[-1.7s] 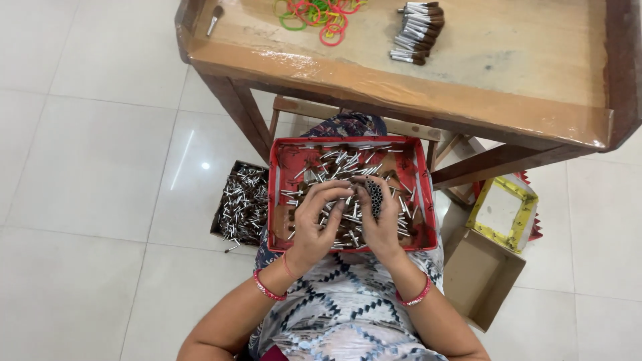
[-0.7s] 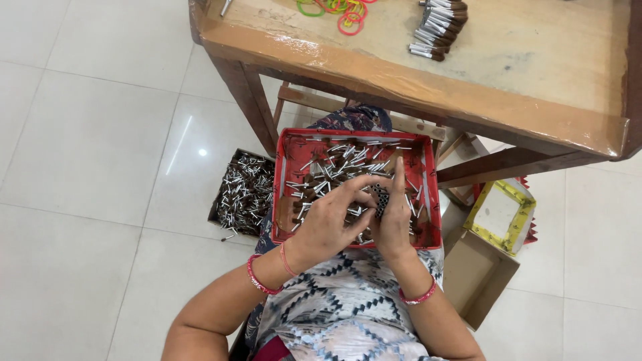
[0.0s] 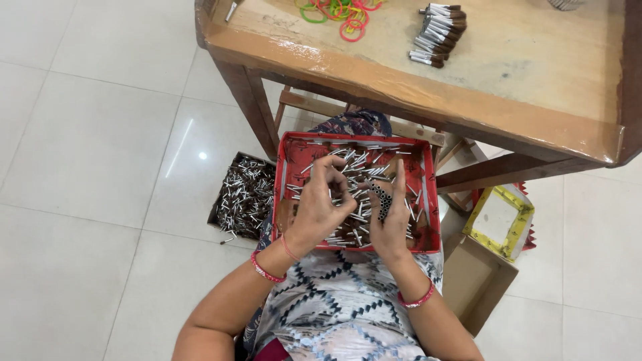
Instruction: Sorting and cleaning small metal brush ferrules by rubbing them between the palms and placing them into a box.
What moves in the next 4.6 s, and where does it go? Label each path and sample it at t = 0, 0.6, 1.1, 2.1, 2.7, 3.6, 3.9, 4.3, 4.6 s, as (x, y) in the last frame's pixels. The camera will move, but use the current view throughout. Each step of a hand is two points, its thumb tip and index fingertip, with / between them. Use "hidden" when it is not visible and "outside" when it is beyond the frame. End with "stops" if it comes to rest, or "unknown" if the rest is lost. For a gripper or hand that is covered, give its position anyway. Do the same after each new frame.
bunch of brush heads with metal ferrules: (382, 201) (389, 203) (381, 205) (426, 29) (429, 30) (403, 151) (388, 180) (380, 178) (384, 182)
left hand: (349, 194)/(339, 160) (370, 207)/(374, 184) (369, 211)/(381, 179) (354, 170)/(358, 160) (354, 171)/(358, 162) (413, 177)/(441, 117) (409, 206)/(416, 158) (356, 148)/(376, 141) (361, 139)/(382, 136)
right hand: (371, 192)/(403, 161) (376, 197)/(405, 164) (370, 207)/(400, 163) (408, 51)/(423, 10) (421, 52)/(430, 24) (403, 134)/(396, 122) (391, 172)/(380, 164) (402, 164)/(385, 158) (405, 166)/(387, 161)

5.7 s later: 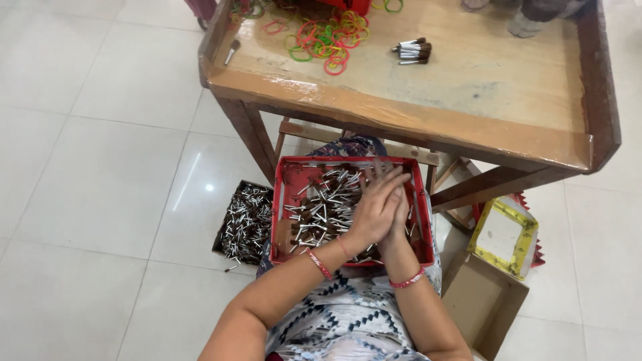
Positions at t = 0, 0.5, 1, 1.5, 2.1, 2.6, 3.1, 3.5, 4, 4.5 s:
left hand: (396, 185)/(404, 172) (402, 186)/(405, 166) (400, 182)/(403, 160) (393, 178)/(398, 159) (390, 169)/(390, 151) (388, 167)/(389, 149) (385, 169)/(388, 154) (395, 179)/(400, 164) (399, 185)/(401, 166) (359, 169)/(368, 160)

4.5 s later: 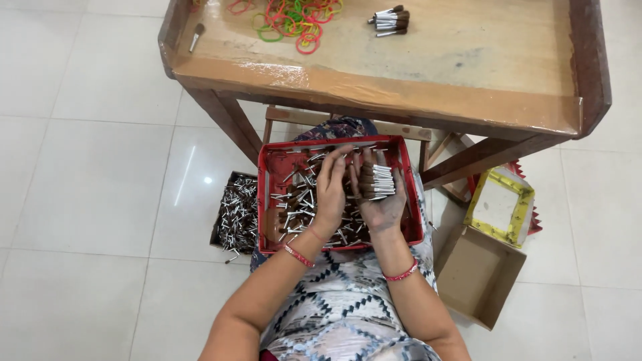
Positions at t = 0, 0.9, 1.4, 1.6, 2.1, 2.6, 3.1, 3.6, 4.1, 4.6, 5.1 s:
bunch of brush heads with metal ferrules: (376, 182) (374, 195) (383, 192) (385, 195) (378, 193) (375, 192) (377, 190) (376, 191) (378, 191) (382, 191) (386, 191)
left hand: (345, 161)/(355, 150) (385, 182)/(386, 162) (393, 175)/(394, 154) (396, 171)/(398, 149) (389, 164)/(391, 142) (385, 161)/(385, 137) (384, 159)/(384, 136) (381, 162)/(383, 138) (382, 161)/(380, 137) (385, 164)/(387, 141) (389, 170)/(389, 146)
right hand: (396, 167)/(379, 150) (390, 173)/(374, 156) (395, 172)/(381, 153) (404, 178)/(392, 158) (397, 173)/(386, 157) (392, 169)/(381, 151) stops

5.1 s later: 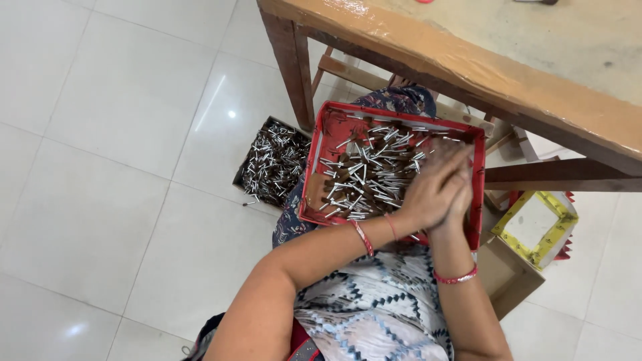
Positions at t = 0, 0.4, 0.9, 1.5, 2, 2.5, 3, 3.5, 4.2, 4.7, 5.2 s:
bunch of brush heads with metal ferrules: (444, 190) (433, 184) (432, 185) (449, 196) (449, 193) (445, 189) (442, 189) (441, 194) (451, 197) (454, 198) (457, 199)
left hand: (460, 168)/(466, 142) (453, 164)/(457, 141) (454, 159)/(464, 137) (462, 174)/(474, 152) (465, 176)/(468, 148) (463, 172)/(469, 146) (466, 171)/(476, 145) (471, 169)/(476, 143) (467, 171)/(476, 148) (467, 175)/(474, 149) (469, 177)/(479, 152)
right hand: (463, 168)/(447, 145) (458, 163)/(443, 142) (454, 166)/(439, 147) (468, 165)/(456, 143) (470, 169)/(457, 146) (472, 171)/(460, 148) (465, 177)/(455, 154) (473, 177)/(456, 155) (474, 172)/(458, 146) (471, 171)/(457, 144) (464, 177)/(452, 150)

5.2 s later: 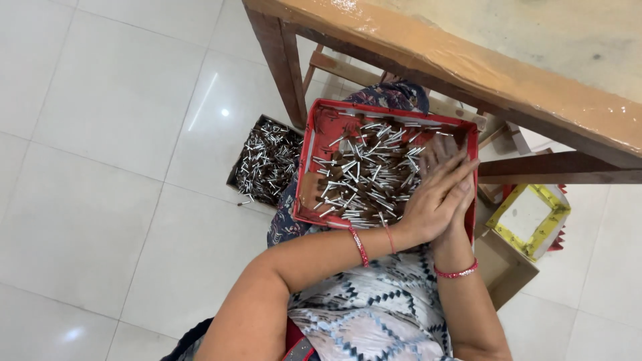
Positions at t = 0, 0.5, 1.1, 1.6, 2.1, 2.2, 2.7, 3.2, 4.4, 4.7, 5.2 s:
bunch of brush heads with metal ferrules: (446, 198) (434, 189) (437, 196) (434, 195) (433, 193) (422, 191) (429, 192) (431, 193) (425, 189) (432, 195) (421, 191)
left hand: (457, 175)/(466, 150) (449, 175)/(453, 149) (453, 175)/(466, 154) (437, 150)/(443, 129) (442, 170)/(449, 147) (440, 168)/(448, 147) (443, 172)/(455, 154) (441, 167)/(453, 150) (441, 168)/(449, 147) (442, 173)/(448, 151) (435, 165)/(440, 145)
right hand: (453, 176)/(440, 149) (454, 168)/(435, 144) (453, 168)/(439, 144) (446, 167)/(430, 148) (454, 163)/(430, 142) (457, 168)/(432, 146) (468, 169)/(437, 147) (465, 165)/(427, 148) (462, 166)/(434, 149) (464, 168)/(434, 147) (457, 172)/(433, 153)

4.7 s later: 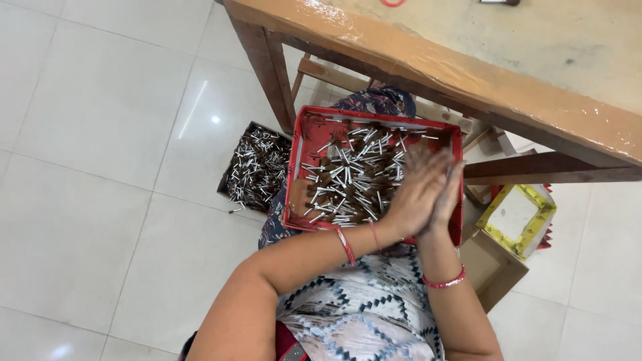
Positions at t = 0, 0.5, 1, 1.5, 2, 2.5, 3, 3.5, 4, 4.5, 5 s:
bunch of brush heads with metal ferrules: (428, 196) (417, 191) (409, 189) (404, 188) (402, 192) (395, 188) (398, 170) (392, 200) (393, 201) (405, 203) (408, 202)
left hand: (437, 174)/(443, 151) (431, 165)/(435, 145) (432, 166)/(439, 142) (400, 165)/(428, 126) (393, 172)/(419, 127) (416, 168)/(423, 147) (383, 144)/(400, 132) (401, 198)/(417, 178) (397, 203)/(422, 162) (380, 178)/(387, 141) (398, 205)/(408, 169)
right hand: (459, 168)/(429, 147) (452, 172)/(428, 153) (450, 172)/(422, 152) (454, 199)/(416, 162) (455, 203)/(406, 162) (427, 173)/(398, 154) (407, 173)/(388, 160) (392, 205)/(388, 184) (392, 204)/(393, 179) (393, 199)/(399, 174) (401, 198)/(407, 188)

